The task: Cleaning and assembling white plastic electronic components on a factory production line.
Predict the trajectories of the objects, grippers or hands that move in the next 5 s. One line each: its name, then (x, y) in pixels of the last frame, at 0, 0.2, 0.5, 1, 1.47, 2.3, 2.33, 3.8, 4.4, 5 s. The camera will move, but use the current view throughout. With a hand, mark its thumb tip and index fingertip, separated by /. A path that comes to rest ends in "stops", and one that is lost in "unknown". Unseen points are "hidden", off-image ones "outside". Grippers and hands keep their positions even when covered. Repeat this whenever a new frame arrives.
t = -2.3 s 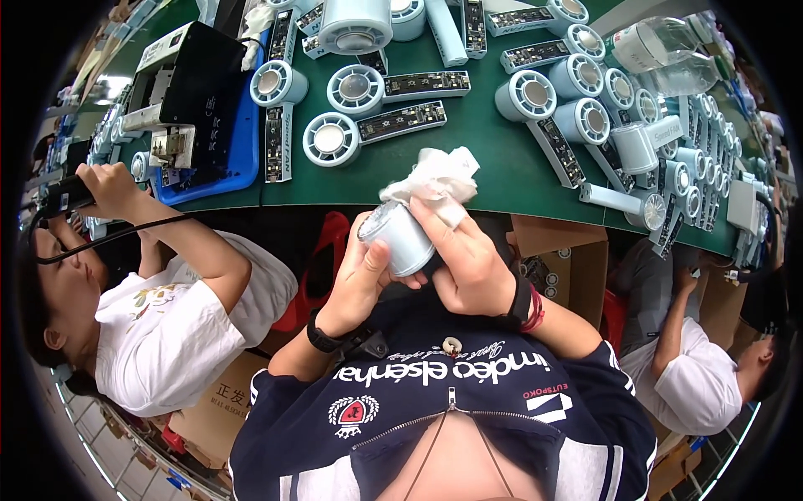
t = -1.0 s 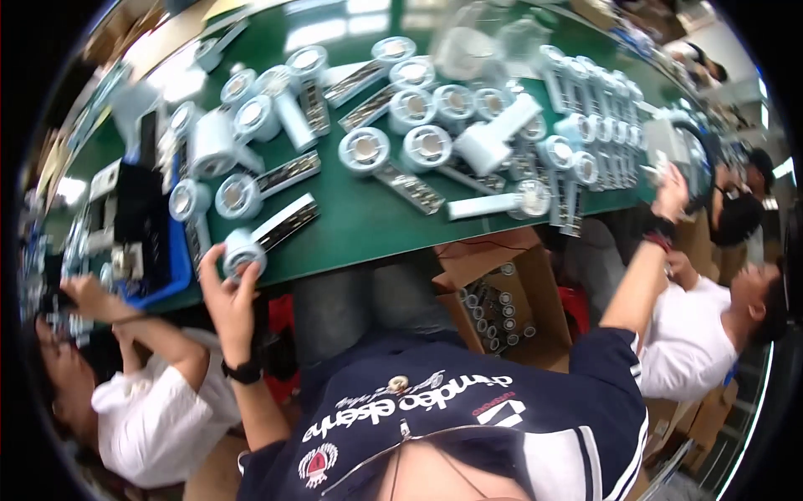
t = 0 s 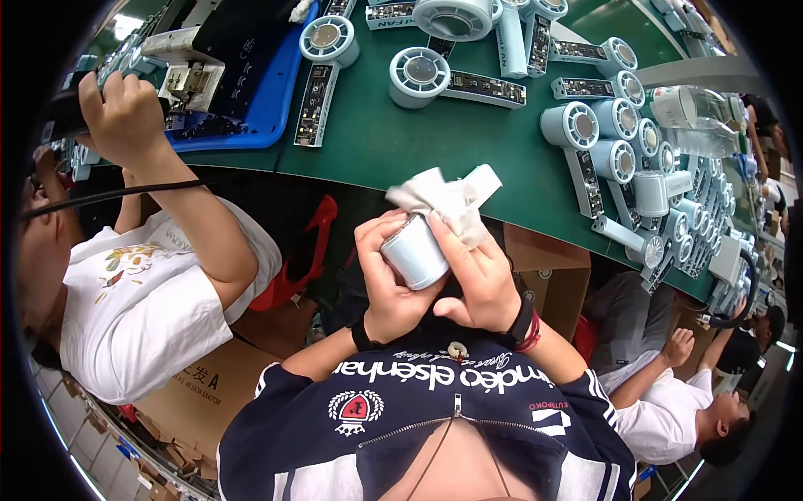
white wiping cloth: (439, 197) (477, 176) (472, 201) (490, 218) (496, 217) hidden hidden (458, 193) (477, 147) (448, 163)
pale blue handheld fan: (427, 238) (437, 244) (457, 243) (492, 250) (482, 253) (704, 256) (701, 252) hidden hidden hidden
pale blue handheld fan: (322, 69) (322, 69) (322, 69) (322, 69) (322, 69) (322, 69) (322, 69) (445, 234) (442, 206) (446, 204)
left hand: (454, 269)/(400, 220) (449, 264)/(418, 232) (451, 265)/(455, 254) (472, 273)/(491, 284) (473, 286)/(492, 300) (329, 70)/(290, 20) (337, 70)/(300, 19) (435, 240)/(439, 225) (454, 252)/(413, 193) (421, 198)/(429, 193)
right hand: (453, 253)/(468, 179) (453, 265)/(465, 188) (473, 274)/(484, 192) (553, 270)/(498, 207) (528, 250)/(511, 203) (704, 252)/(701, 259) (703, 248)/(700, 256) (501, 225)/(474, 175) (495, 200)/(468, 148) (493, 206)/(465, 150)

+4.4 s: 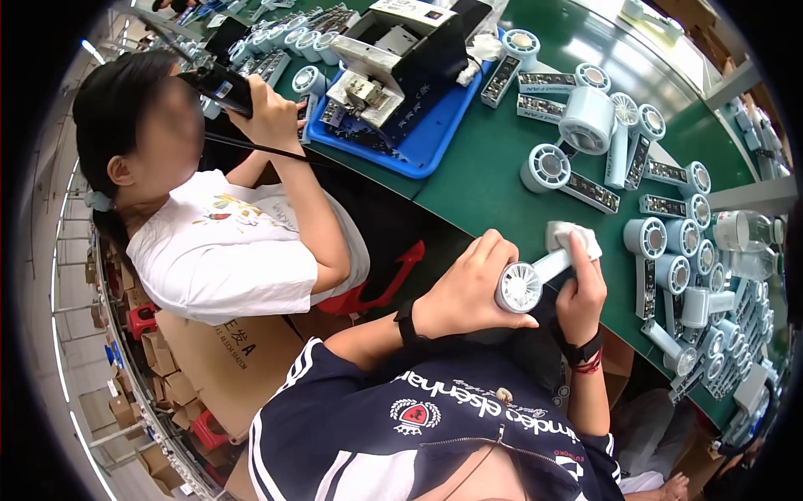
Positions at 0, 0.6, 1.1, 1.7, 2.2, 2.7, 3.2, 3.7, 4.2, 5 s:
white wiping cloth: (572, 238) (547, 245) (556, 249) (730, 398) (701, 365) (639, 310) (531, 261) (522, 250) (549, 271) (542, 256)
pale blue handheld fan: (533, 276) (542, 275) (517, 279) (750, 403) hidden hidden hidden hidden hidden hidden
pale blue handheld fan: (565, 179) (565, 179) (565, 179) (543, 164) (564, 213) (534, 276) (525, 289) (512, 294) (527, 301) (562, 280)
left hand: (530, 314)/(517, 258) (523, 263)/(524, 264) (507, 268)/(516, 267) (525, 144)/(511, 129) (551, 241)/(554, 188) (529, 307)/(520, 253) (520, 311)/(502, 259) (512, 314)/(499, 267) (526, 318)/(515, 275) (541, 326)/(551, 325)
right hand: (572, 285)/(566, 237) (569, 289)/(564, 237) (542, 293)/(549, 249) (734, 399)/(738, 404) (742, 350)/(740, 346) (668, 314)/(662, 283) (548, 325)/(553, 260) (529, 318)/(538, 253) (549, 327)/(551, 262) (536, 347)/(547, 263)

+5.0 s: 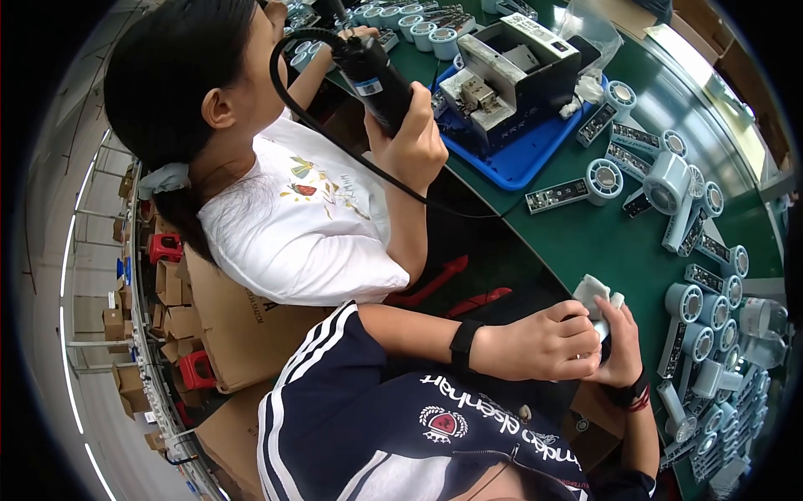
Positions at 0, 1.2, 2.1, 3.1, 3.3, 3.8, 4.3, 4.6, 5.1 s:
white wiping cloth: (592, 296) (606, 309) (634, 427) (630, 452) (663, 373) (592, 312) (592, 310) (587, 297) (584, 297)
pale blue handheld fan: (602, 323) (582, 336) (658, 386) hidden hidden hidden hidden hidden hidden
pale blue handheld fan: (585, 188) (585, 188) (585, 188) (614, 256) (592, 323) (568, 337) (571, 331) stops
left hand: (578, 360)/(588, 360) (568, 340)/(589, 317) (578, 327)/(597, 252) (597, 267)/(624, 231) (566, 322)/(596, 316) (553, 338)/(569, 337) (555, 339)/(569, 307) (547, 348)/(564, 295) (546, 366)/(561, 310)
right hand: (563, 379)/(595, 303) (550, 346)/(605, 320) (650, 417)/(673, 406) (654, 457)/(665, 436) (671, 393)/(675, 375) (584, 356)/(601, 315) (609, 352)/(621, 315) (588, 342)/(605, 300) (598, 343)/(607, 297)

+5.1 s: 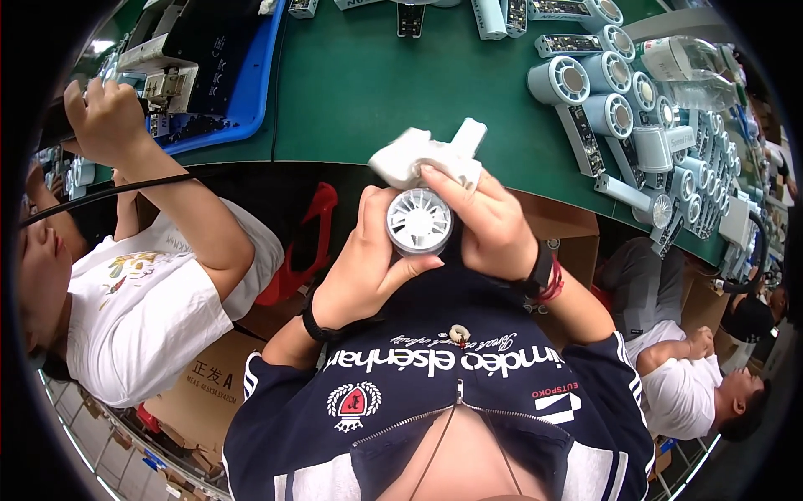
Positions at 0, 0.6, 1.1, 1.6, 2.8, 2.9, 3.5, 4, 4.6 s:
white wiping cloth: (420, 160) (471, 117) (478, 123) (516, 108) stops
pale blue handheld fan: (430, 203) (442, 207) (446, 212) (395, 163) (250, 238) (251, 241) (422, 216) (454, 199) (479, 212)
pale blue handheld fan: hidden hidden hidden hidden (438, 198) (421, 190) (378, 105) stops
pale blue handheld fan: hidden hidden hidden hidden (403, 145) (385, 140) (344, 63) stops
clear plastic bottle with green cap: (698, 94) (698, 94) (698, 94) (698, 94) (698, 94) (698, 94) (701, 88) (744, 129) (640, 117)
left hand: (438, 264)/(407, 194) (435, 269)/(414, 200) (438, 266)/(418, 203) (401, 225)/(365, 159) (257, 286)/(231, 232) (260, 292)/(230, 236) (410, 262)/(393, 202) (446, 243)/(439, 188) (482, 254)/(480, 182)
right hand: (483, 192)/(445, 142) (495, 147)/(480, 117) (504, 151)/(489, 122) (585, 96)/(557, 41) (476, 221)/(477, 142) (456, 204)/(454, 129) (726, 103)/(730, 78) (754, 175)/(771, 155) (555, 132)/(587, 82)

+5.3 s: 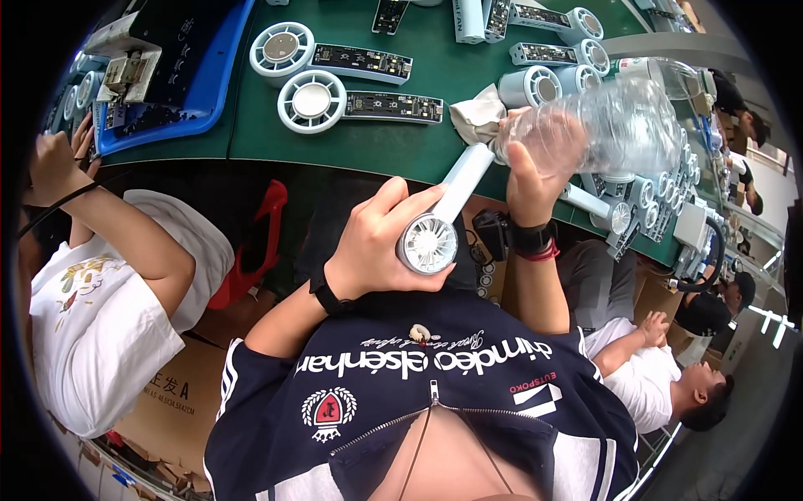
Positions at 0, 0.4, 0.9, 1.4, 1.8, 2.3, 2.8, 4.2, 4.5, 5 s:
white wiping cloth: (478, 115) (478, 115) (478, 115) (478, 115) (442, 158) (467, 131) (504, 105) (474, 90) (510, 166) (456, 195)
pale blue handheld fan: (442, 218) (426, 216) (426, 214) (393, 217) (396, 217) (397, 218) (391, 230) hidden hidden hidden
pale blue handheld fan: (344, 104) (344, 104) (344, 104) (344, 104) (344, 104) (344, 104) (344, 104) (359, 149) (383, 186) (401, 190)
clear plastic bottle with green cap: (596, 130) (756, 230) (665, 113) (673, 113) stops
left hand: (440, 260)/(444, 187) (425, 257)/(431, 186) (423, 254)/(430, 185) (400, 257)/(395, 184) (401, 259)/(397, 185) (402, 257)/(399, 183) (383, 280)/(379, 198) (349, 182)/(317, 112) (397, 206)/(355, 155) (422, 222)/(383, 163)
right hand: (528, 148)/(562, 112) (723, 208)/(748, 202) (700, 139)/(691, 96) (613, 141)/(616, 117) (455, 154)/(451, 139) (478, 127)/(480, 113) (453, 201)/(440, 171) (469, 119)/(474, 105) (541, 155)/(527, 138) (493, 175)/(477, 140)

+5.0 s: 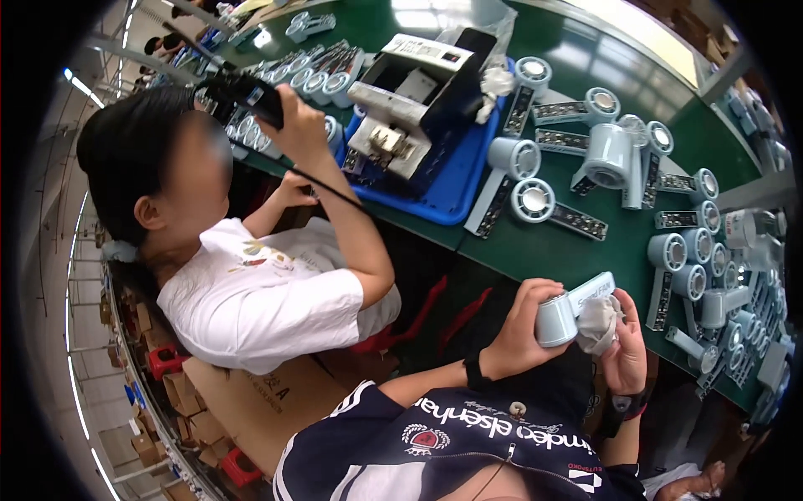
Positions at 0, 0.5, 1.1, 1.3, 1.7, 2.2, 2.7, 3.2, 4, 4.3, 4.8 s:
white wiping cloth: (598, 323) (628, 280) (635, 288) (649, 281) (629, 288) (628, 296) (637, 302) (635, 313) (642, 286) (648, 321) hidden
pale blue handheld fan: (568, 312) (576, 315) (577, 321) (580, 319) (581, 317) (592, 331) (601, 339) (604, 347) (585, 354) (612, 345) (654, 369)
left hand: (570, 338)/(561, 291) (570, 343)/(557, 293) (562, 350)/(547, 297) (561, 350)/(548, 295) (560, 346)/(546, 291) (563, 345)/(583, 315) (575, 351)/(605, 340) (575, 362)/(593, 375) (540, 351)/(572, 378) (576, 377)/(595, 392) (633, 367)/(687, 339)
right hand: (624, 313)/(619, 285) (566, 346)/(596, 291) (574, 354)/(598, 297) (593, 338)/(617, 288) (570, 358)/(596, 298) (598, 355)/(614, 298) (609, 356)/(621, 299) (619, 374)/(611, 321) (640, 342)/(637, 311) (623, 359)/(635, 332) (653, 383)/(668, 378)

